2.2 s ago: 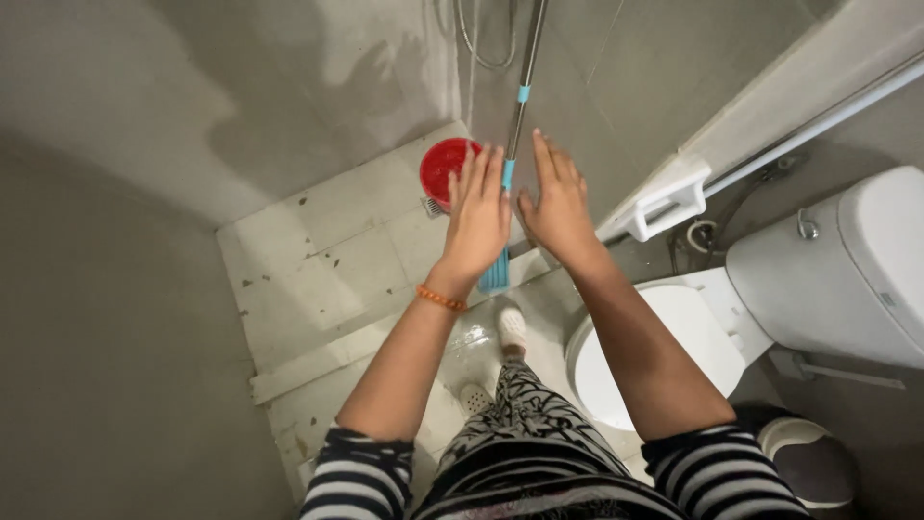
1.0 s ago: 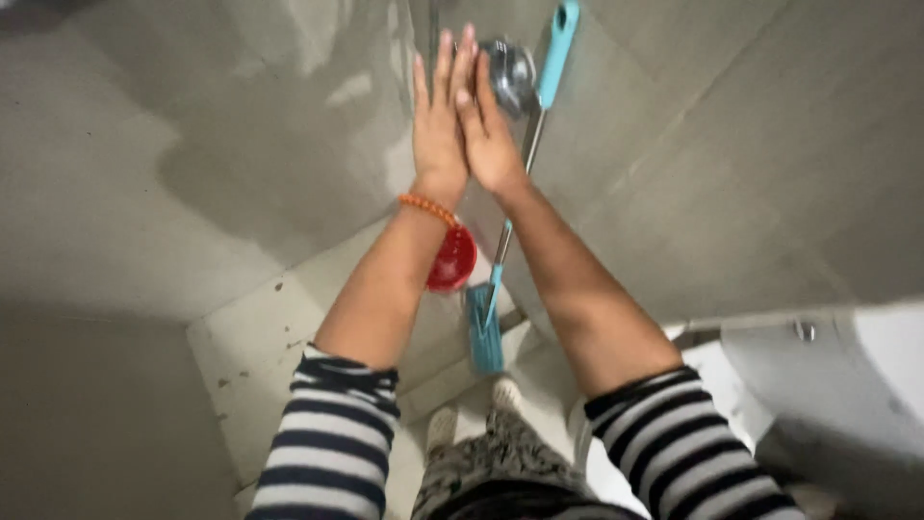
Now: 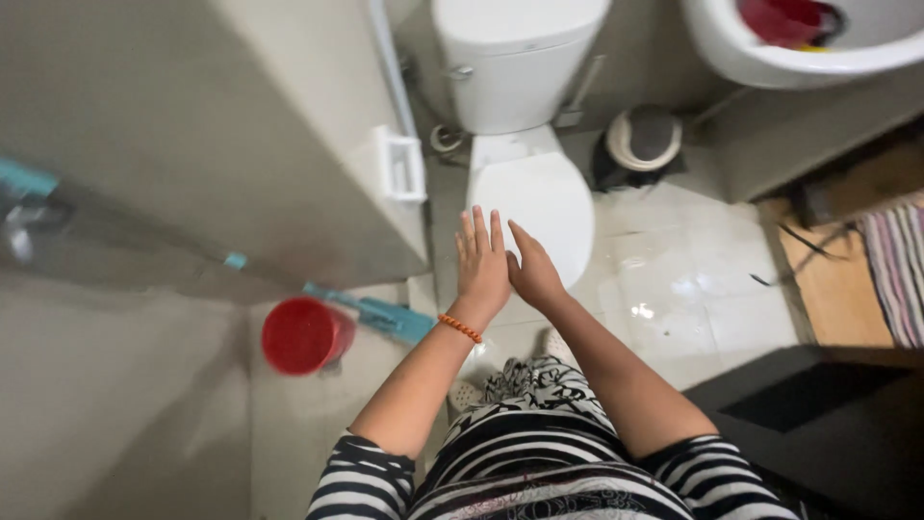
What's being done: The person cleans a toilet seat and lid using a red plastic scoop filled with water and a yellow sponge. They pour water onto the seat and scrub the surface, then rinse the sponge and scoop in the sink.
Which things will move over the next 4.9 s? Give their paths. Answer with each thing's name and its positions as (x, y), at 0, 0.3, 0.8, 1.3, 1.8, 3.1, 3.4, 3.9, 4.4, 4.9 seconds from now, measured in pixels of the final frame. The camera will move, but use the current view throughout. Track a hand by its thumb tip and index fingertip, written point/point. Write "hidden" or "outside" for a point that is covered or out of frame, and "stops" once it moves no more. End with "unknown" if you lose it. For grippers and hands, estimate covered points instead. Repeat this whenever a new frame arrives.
red plastic scoop: (780, 20) (780, 20) (780, 20) (780, 20) (780, 20) (780, 20) (842, 72) (868, 78) (851, 77) (859, 53)
black and yellow scrub brush: (829, 26) (829, 26) (829, 26) (829, 26) (829, 26) (829, 26) (902, 79) (914, 93) (884, 128) (875, 122)
left hand: (503, 257)/(493, 213) (626, 286)/(628, 237) (706, 294)/(742, 254) (743, 261)/(794, 220) (819, 193)/(871, 141) (897, 86)/(869, 87) (896, 85)/(871, 84) outside outside outside
right hand: (506, 256)/(511, 222) (629, 281)/(646, 248) (705, 297)/(734, 265) (749, 269)/(777, 238) (832, 213)/(866, 176) outside outside outside outside (911, 106)/(918, 79)

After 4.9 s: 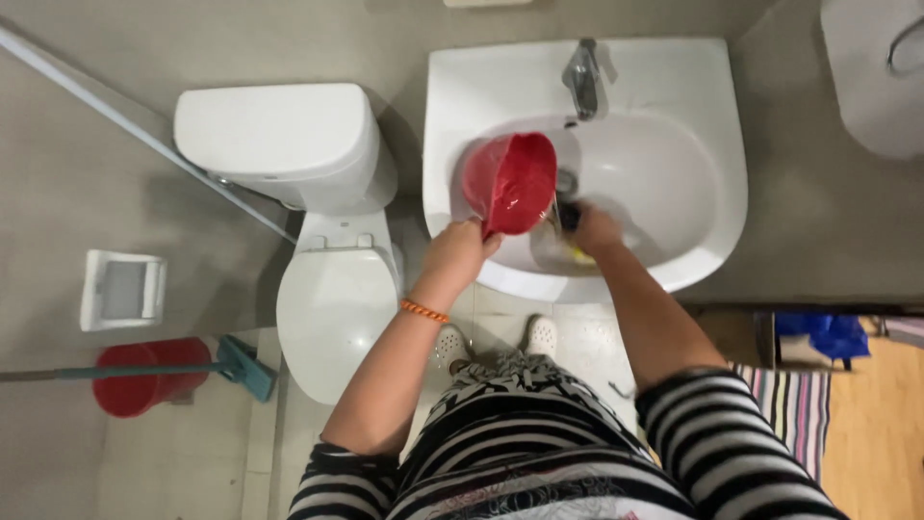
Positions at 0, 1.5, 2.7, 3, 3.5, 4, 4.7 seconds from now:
red plastic scoop: (510, 183) (491, 165) (495, 169) (495, 176) (469, 181) (399, 192) (394, 179)
black and yellow scrub brush: (573, 228) (562, 180) (535, 227) (612, 224) (579, 258) (501, 268) (466, 235)
left hand: (500, 235)/(483, 239) (487, 208)/(466, 229) (490, 208)/(467, 226) (487, 220)/(462, 231) (454, 244)/(430, 257) (384, 267)/(359, 278) (384, 250)/(363, 260)
right hand: (559, 233)/(571, 205) (555, 207)/(555, 171) (541, 235)/(550, 203) (608, 244)/(612, 211) (587, 274)/(570, 247) (508, 283)/(489, 253) (468, 254)/(464, 223)

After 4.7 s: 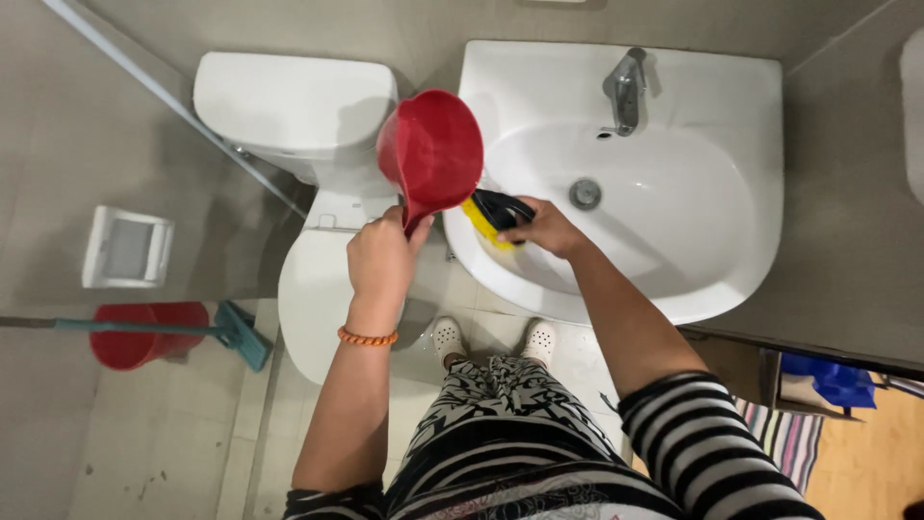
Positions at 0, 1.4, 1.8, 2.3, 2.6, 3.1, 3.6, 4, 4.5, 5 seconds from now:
red plastic scoop: (432, 152) (447, 114) (471, 107) (508, 91) (515, 89) (535, 133) (566, 192) (637, 217) (650, 242) (554, 217)
black and yellow scrub brush: (498, 217) (511, 163) (533, 143) (572, 142) (584, 152) (552, 205) (557, 207) (562, 208) (576, 214) (471, 177)
left hand: (429, 220)/(405, 228) (445, 188)/(430, 182) (465, 182)/(447, 177) (501, 167)/(484, 162) (510, 163)/(492, 168) (530, 194)/(518, 208) (546, 238)/(542, 254) (526, 223)/(522, 210) (580, 219)/(575, 196) (463, 181)/(449, 181)
right hand: (502, 236)/(500, 204) (501, 180)/(526, 140) (520, 164)/(549, 142) (548, 157)/(583, 144) (569, 165)/(606, 144) (553, 219)/(587, 168) (559, 244)/(581, 230) (629, 263)/(655, 249) (669, 292)/(677, 267) (559, 271)/(575, 255)

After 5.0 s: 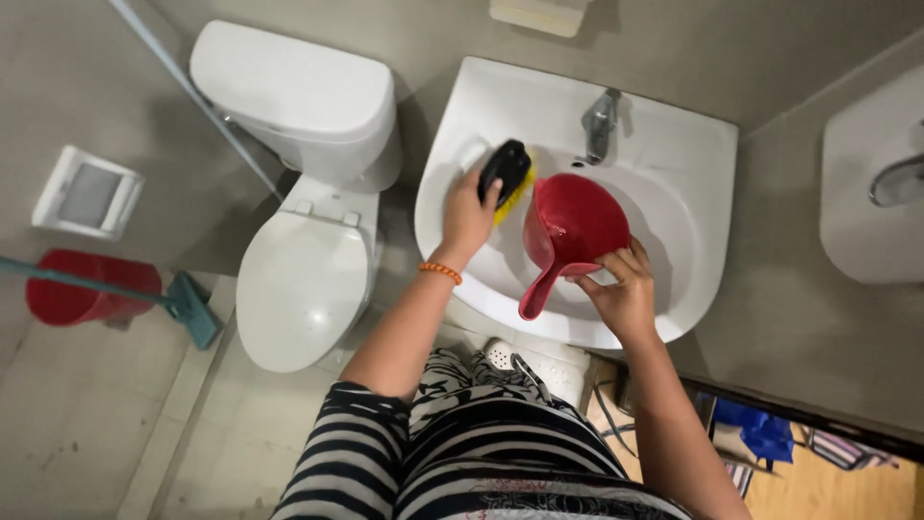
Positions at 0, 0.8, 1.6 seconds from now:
red plastic scoop: (575, 227) (336, 149) (384, 119)
black and yellow scrub brush: (507, 178) (301, 115) (329, 69)
left hand: (498, 181)/(484, 180) (315, 136)/(304, 129) (337, 82)/(314, 62)
right hand: (568, 278)/(586, 264) (346, 207)/(352, 190) (378, 172)/(393, 161)

